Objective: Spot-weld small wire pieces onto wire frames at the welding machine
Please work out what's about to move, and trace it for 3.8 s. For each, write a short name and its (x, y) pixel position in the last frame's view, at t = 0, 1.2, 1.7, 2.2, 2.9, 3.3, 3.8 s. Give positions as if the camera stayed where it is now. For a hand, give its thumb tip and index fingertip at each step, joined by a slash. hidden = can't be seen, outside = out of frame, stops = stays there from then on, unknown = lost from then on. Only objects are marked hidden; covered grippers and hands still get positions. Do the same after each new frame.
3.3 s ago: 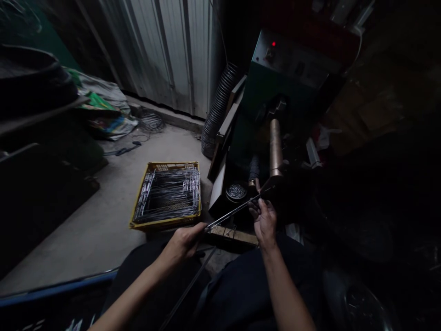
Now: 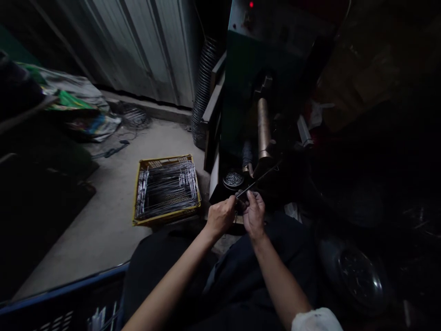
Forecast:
rectangular wire frame: (247, 189) (246, 184) (248, 181) (262, 175) (201, 198) (147, 185) hidden
small wire piece: (249, 194) (252, 183) (251, 181) hidden hidden hidden hidden
left hand: (229, 204)/(233, 205) (235, 195)/(238, 194) (235, 192)/(238, 193) (241, 186)/(243, 186) (179, 215)/(182, 212) (111, 208)/(118, 207) unknown
right hand: (250, 191)/(250, 194) (251, 184)/(252, 183) (251, 181)/(252, 183) (258, 180)/(257, 183) (225, 246)/(229, 249) (219, 260)/(221, 260) (224, 260)/(225, 262)

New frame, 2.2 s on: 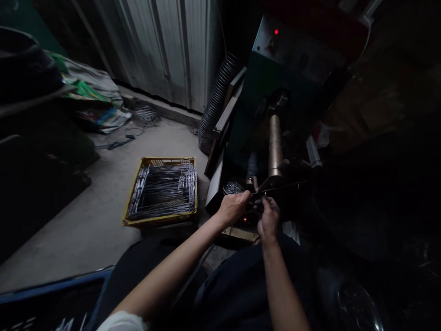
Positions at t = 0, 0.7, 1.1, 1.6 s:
rectangular wire frame: (267, 191) (202, 207) (147, 185) hidden
left hand: (245, 199)/(246, 200) (176, 223)/(180, 221) (105, 205)/(112, 205) unknown
right hand: (263, 196)/(262, 199) (220, 265)/(223, 268) (211, 281)/(213, 280) (216, 281)/(216, 282)

